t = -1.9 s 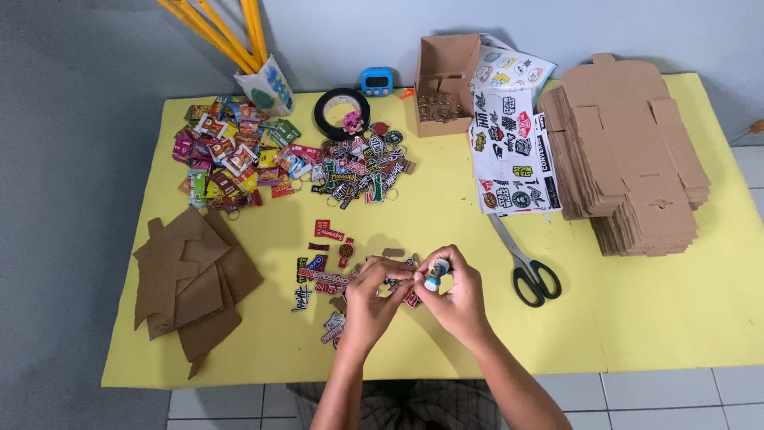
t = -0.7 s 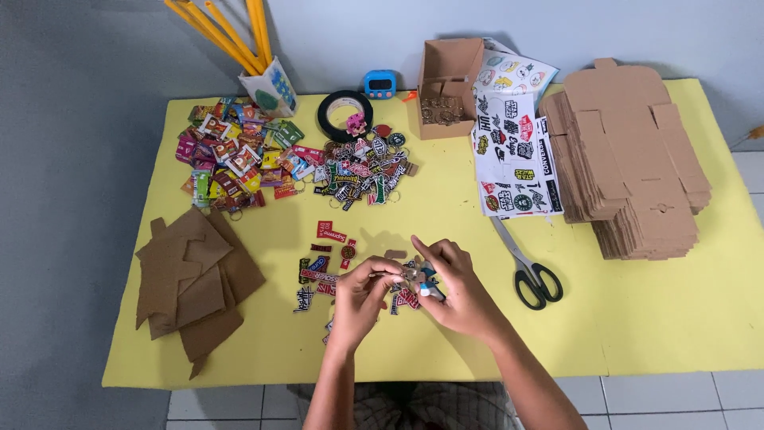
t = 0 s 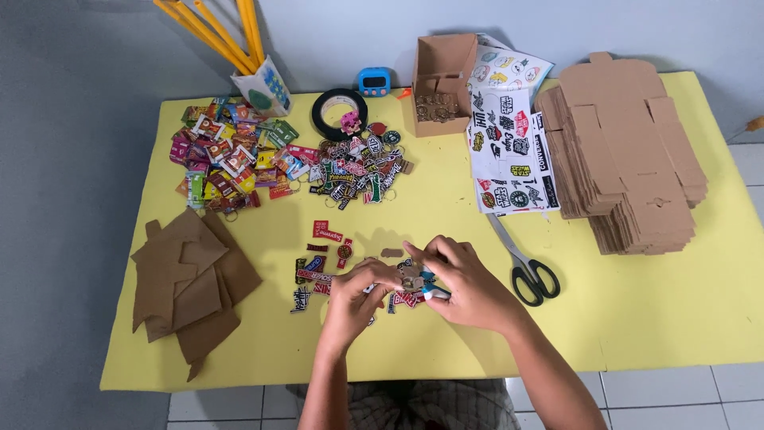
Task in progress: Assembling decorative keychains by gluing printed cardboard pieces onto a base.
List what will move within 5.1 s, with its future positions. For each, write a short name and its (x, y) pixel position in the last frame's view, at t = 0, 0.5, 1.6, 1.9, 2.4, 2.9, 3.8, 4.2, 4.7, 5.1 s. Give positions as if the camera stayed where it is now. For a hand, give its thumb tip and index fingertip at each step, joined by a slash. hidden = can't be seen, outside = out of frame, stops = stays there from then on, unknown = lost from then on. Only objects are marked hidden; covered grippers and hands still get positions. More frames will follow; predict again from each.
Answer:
blue-handled pliers: (429, 285) (429, 287) (428, 287) (428, 288) (428, 286) (427, 287) (428, 278) (435, 274) (448, 262) (448, 279)
black-and-white lettered keychain: (389, 284) (389, 286) (387, 286) (387, 288) (386, 286) (387, 286) (386, 281) (385, 273) (385, 267) (385, 280)
left hand: (399, 285)/(401, 288) (399, 289)/(398, 288) (397, 286)/(396, 288) (397, 288)/(396, 288) (399, 289)/(399, 286) (396, 288)/(396, 287) (398, 283)/(396, 279) (403, 277)/(394, 271) (392, 272)/(392, 268) (387, 277)/(390, 274)
right hand: (433, 293)/(403, 250) (436, 294)/(405, 254) (430, 294)/(405, 270) (434, 296)/(405, 264) (438, 290)/(404, 261) (432, 291)/(408, 265) (423, 286)/(412, 274) (406, 296)/(418, 281) (421, 272)/(429, 267) (420, 289)/(435, 284)

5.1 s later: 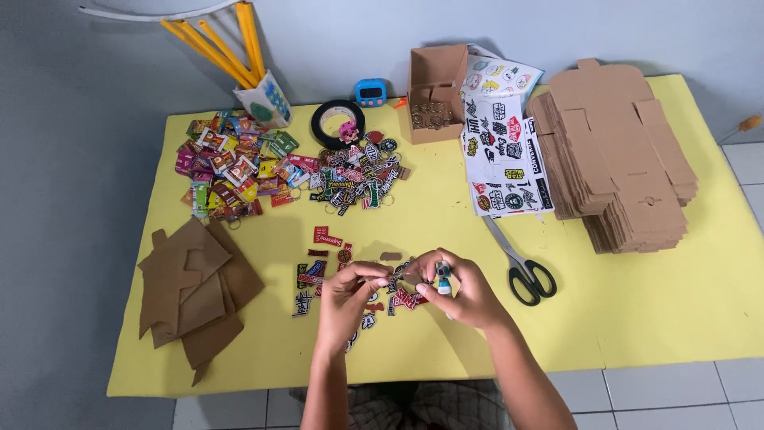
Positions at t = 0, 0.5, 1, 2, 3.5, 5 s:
blue-handled pliers: (443, 277) (434, 288) (425, 291) (431, 287) (424, 291) (417, 293)
black-and-white lettered keychain: (382, 279) (389, 289) (390, 290) (392, 285) (384, 291) (380, 303)
left hand: (384, 277)/(387, 274) (388, 287)/(395, 288) (390, 288)/(396, 288) (392, 281)/(396, 279) (394, 288)/(394, 288) (376, 291)/(388, 295)
right hand: (416, 287)/(430, 282) (405, 287)/(425, 285) (413, 294)/(419, 288) (411, 279)/(422, 280) (419, 294)/(395, 252) (403, 303)/(394, 263)

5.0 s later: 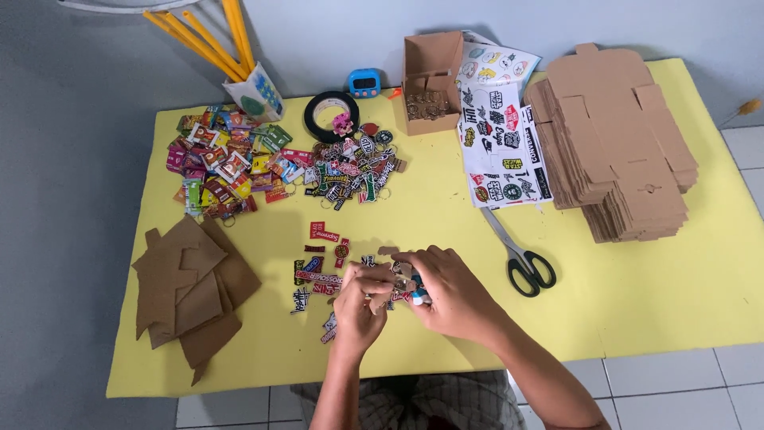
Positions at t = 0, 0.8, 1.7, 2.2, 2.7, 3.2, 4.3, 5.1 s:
blue-handled pliers: (417, 288) (407, 287) (409, 287) (421, 275) (423, 258) (427, 255) (436, 245) (439, 233)
black-and-white lettered keychain: (378, 299) (370, 299) (369, 296) (374, 276) (384, 259) (392, 258) (409, 261) (412, 195)
left hand: (374, 286)/(386, 290) (381, 282)/(381, 292) (378, 277)/(380, 288) (374, 267)/(374, 265) (379, 262)/(387, 261) (388, 265)/(390, 259) (404, 265)/(404, 263) (405, 199)/(403, 192)
right hand: (402, 298)/(393, 258) (412, 285)/(402, 266) (416, 289)/(404, 267) (405, 278)/(399, 258) (406, 268)/(400, 256) (404, 270)/(403, 260) (412, 253)/(416, 241) (432, 239)/(435, 224)

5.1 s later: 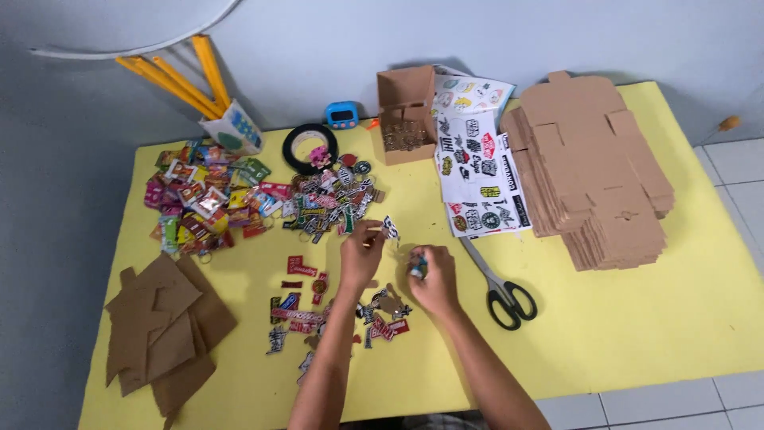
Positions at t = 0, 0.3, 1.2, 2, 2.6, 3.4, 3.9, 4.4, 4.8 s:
blue-handled pliers: (419, 265) (414, 262) (434, 251) (430, 257) stops
black-and-white lettered keychain: (390, 228) (374, 190) hidden hidden hidden hidden hidden hidden hidden
small black logo tag with cardboard back: (367, 284) (367, 284) (367, 284) (349, 277) stops
blue oval logo tag: (289, 302) (289, 302) (289, 302) (289, 302) (289, 302) (289, 302) (280, 310) (264, 324) (251, 348)
left hand: (382, 232)/(381, 225) (370, 197)/(366, 190) (369, 293)/(362, 270) (350, 286)/(349, 284) (350, 285)/(345, 284) (312, 271)/(326, 267) (280, 282)/(278, 277) (291, 311)/(283, 300) (286, 326)/(267, 310)
right hand: (412, 271)/(415, 256) (411, 270)/(410, 254) (422, 257)/(438, 239) (423, 262)/(432, 244) (411, 295)/(418, 285) (410, 289)/(415, 284) (413, 283)/(414, 282) (412, 281)/(413, 279) (408, 280)/(410, 277)

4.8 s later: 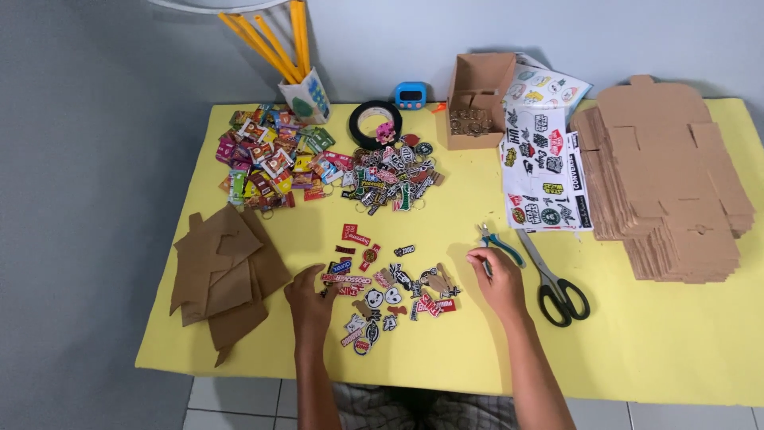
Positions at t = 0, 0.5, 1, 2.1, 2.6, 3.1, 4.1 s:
long red-and-white lettered tag: (346, 279) (347, 285) (351, 276) (337, 265) (354, 291) stops
yellow-and-black lettered tag: hidden (322, 295) hidden (326, 271) (332, 271) (381, 279) (419, 289)
left hand: (340, 286)/(324, 268) (343, 295)/(337, 279) (342, 285)/(338, 281) (330, 277)/(328, 271) (334, 279)/(331, 267) (386, 282)/(389, 274) (420, 292)/(422, 288)
right hand: (467, 258)/(470, 255) (465, 258)/(467, 256) (466, 258)/(467, 255) (472, 258)/(473, 247) (469, 261)/(469, 252) (470, 261)/(471, 257) (442, 290)/(447, 294)

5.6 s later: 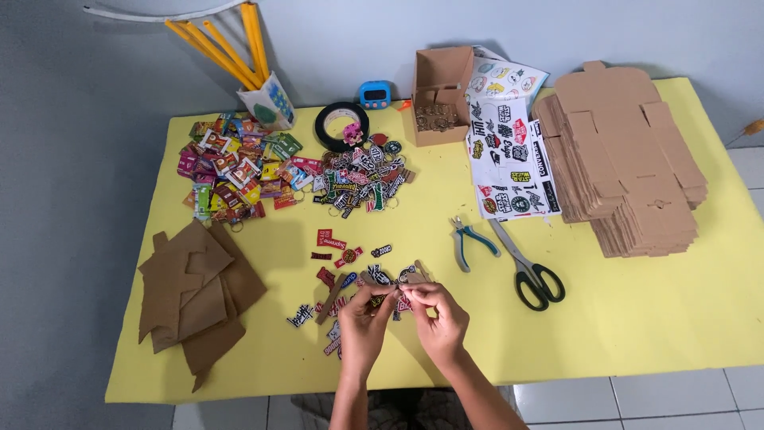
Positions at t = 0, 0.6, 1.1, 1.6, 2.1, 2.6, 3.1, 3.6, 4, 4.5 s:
right hand: (412, 295)/(417, 299) (407, 294)/(412, 298) (403, 293)/(407, 295) (421, 293)/(425, 296) (424, 303)/(430, 309) (430, 302)/(433, 307) (430, 300)/(433, 303) (428, 304)/(432, 308) (424, 303)/(428, 306) (412, 296)/(419, 300)

